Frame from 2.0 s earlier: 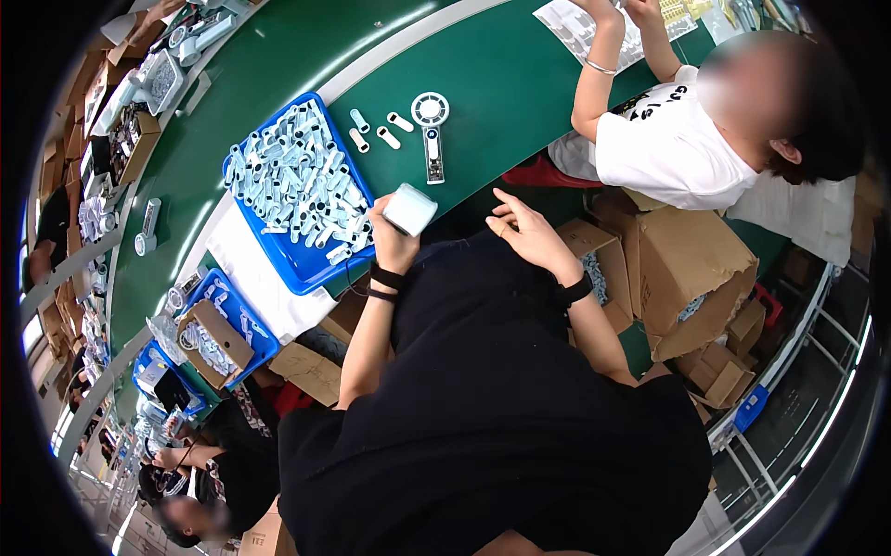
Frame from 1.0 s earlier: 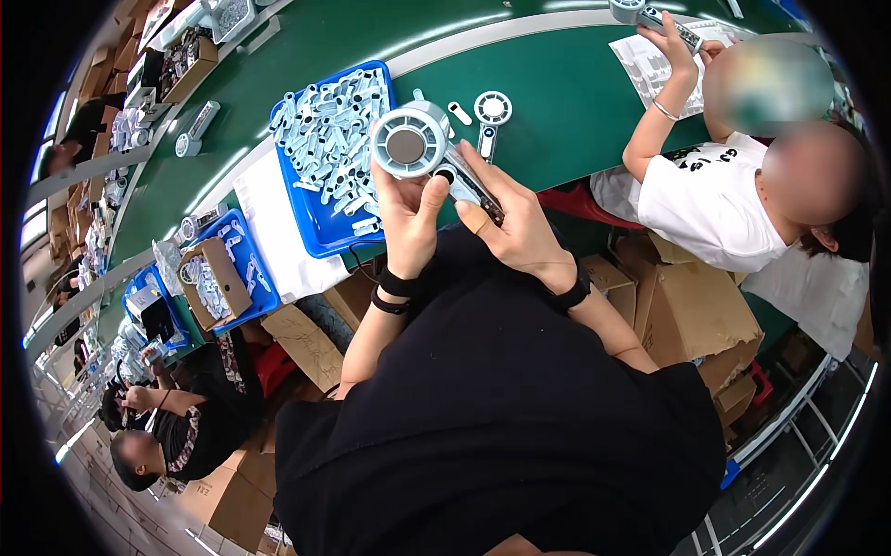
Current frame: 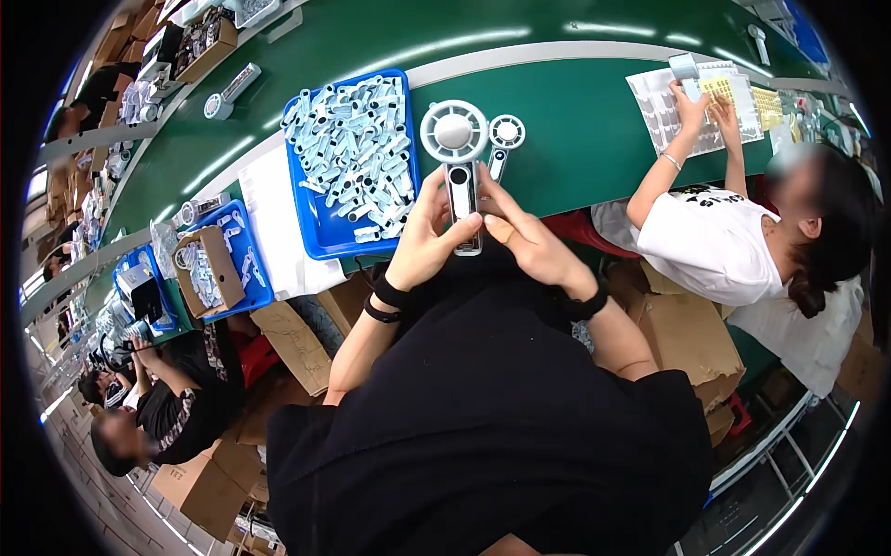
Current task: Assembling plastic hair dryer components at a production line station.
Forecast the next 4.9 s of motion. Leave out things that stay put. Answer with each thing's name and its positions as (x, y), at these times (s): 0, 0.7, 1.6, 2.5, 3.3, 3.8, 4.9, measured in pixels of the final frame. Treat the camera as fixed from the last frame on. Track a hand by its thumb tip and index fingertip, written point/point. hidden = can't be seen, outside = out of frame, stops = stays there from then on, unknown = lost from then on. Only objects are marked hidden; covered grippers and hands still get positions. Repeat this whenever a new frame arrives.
light blue handheld dryer body: (458, 164) (488, 262) (493, 260) (508, 168) (467, 186) (579, 83) (587, 74)
light blue handheld dryer body: (231, 92) (231, 92) (231, 92) (231, 92) (231, 92) (231, 92) outside
left hand: (478, 220)/(451, 156) (484, 278)/(489, 239) (488, 277)/(494, 240) (501, 235)/(489, 187) (475, 204)/(426, 146) (362, 196)/(336, 177) (362, 144)/(356, 139)
right hand: (492, 219)/(484, 173) (503, 277)/(499, 233) (509, 273)/(505, 228) (480, 206)/(485, 175) (469, 227)/(468, 184) (561, 110)/(581, 94) (439, 25)/(441, 19)

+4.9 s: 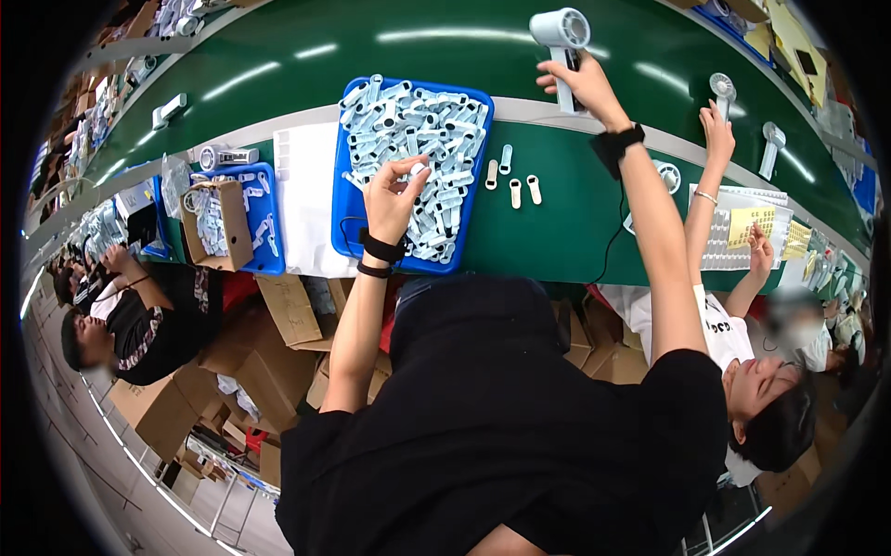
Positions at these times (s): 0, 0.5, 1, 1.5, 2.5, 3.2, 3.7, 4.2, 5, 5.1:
light blue handheld dryer body: (561, 47) (519, 247) (518, 257) (520, 254) (506, 283) (588, 194) (636, 195) (629, 209) stops
small light blue handle cover plate: (416, 168) (495, 255) (492, 281) (495, 281) (507, 312) (584, 206) hidden hidden hidden hidden
small light blue handle cover plate: hidden hidden hidden hidden hidden hidden (389, 232) (372, 222) (384, 224) (384, 224)
left hand: (427, 174)/(422, 165) (492, 265)/(493, 236) (491, 279)/(490, 264) (491, 282)/(490, 263) (472, 299)/(474, 236) (409, 247)/(404, 232) (396, 236)/(389, 227) (390, 223)/(384, 209) stops
right hand: (549, 68)/(552, 58) (494, 288)/(510, 240) (471, 297)/(530, 249) (479, 293)/(532, 251) (484, 338)/(484, 279) (561, 215)/(580, 196) (625, 198)/(653, 208) (774, 346)/(804, 331) (561, 207)/(588, 154) (549, 207)/(576, 152)

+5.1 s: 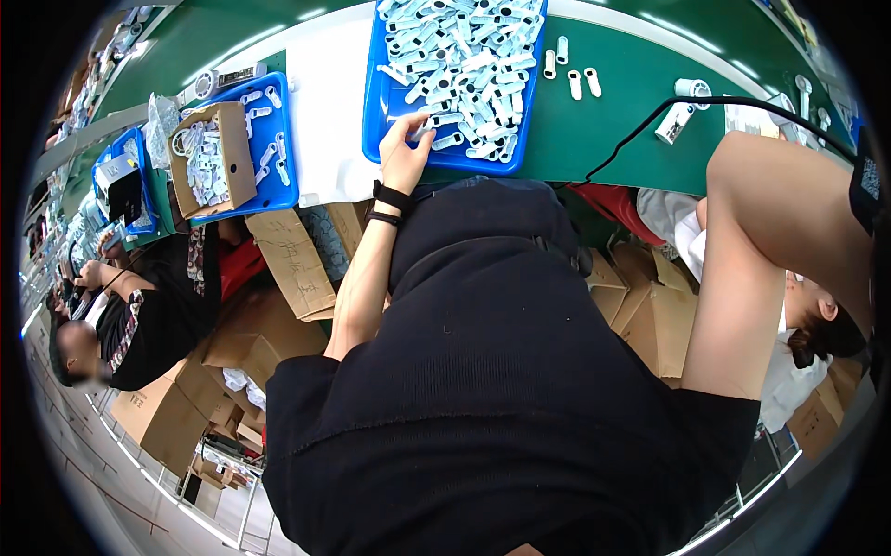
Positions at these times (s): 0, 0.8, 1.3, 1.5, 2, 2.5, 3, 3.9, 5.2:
light blue handheld dryer body: outside outside outside outside (490, 103) (501, 113) (488, 129) (482, 135) (485, 141)
small light blue handle cover plate: (423, 126) (415, 112) (390, 78) (420, 60) (492, 131) (501, 139) (508, 155) (501, 172) (516, 171)
left hand: (433, 132)/(426, 117) (425, 117)/(410, 107) (399, 86)/(386, 71) (428, 68)/(417, 50) (491, 132)/(487, 115) (497, 137)/(487, 111) (504, 143)/(517, 108) (497, 156)/(505, 99) (503, 160)/(476, 87)
right hand: (646, 59)/(663, 11) outside outside (473, 67)/(476, 44) (476, 161)/(516, 96) (491, 164)/(509, 113) (493, 178)/(493, 145) (487, 196)/(486, 138) (489, 208)/(489, 159)

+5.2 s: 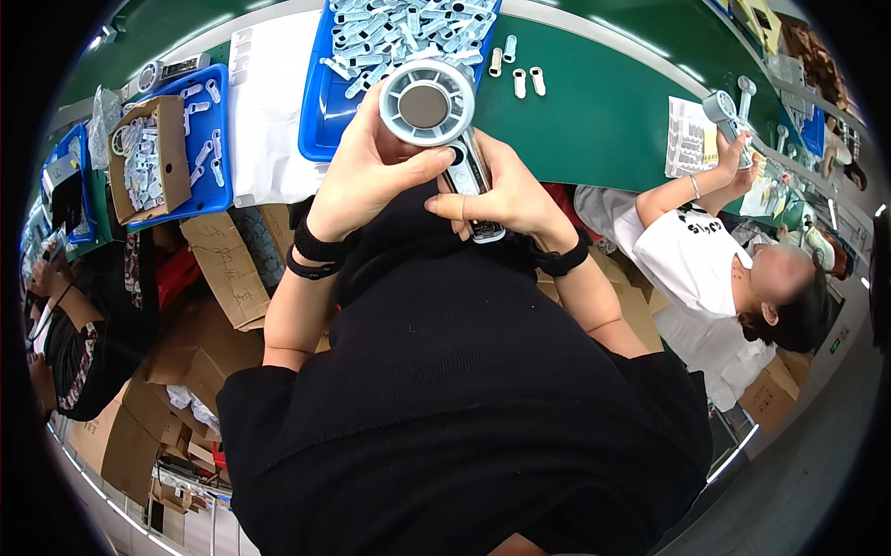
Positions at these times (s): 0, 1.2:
left hand: (448, 158)/(424, 82) (440, 137)/(425, 78)
right hand: (432, 208)/(433, 157) (444, 194)/(439, 155)

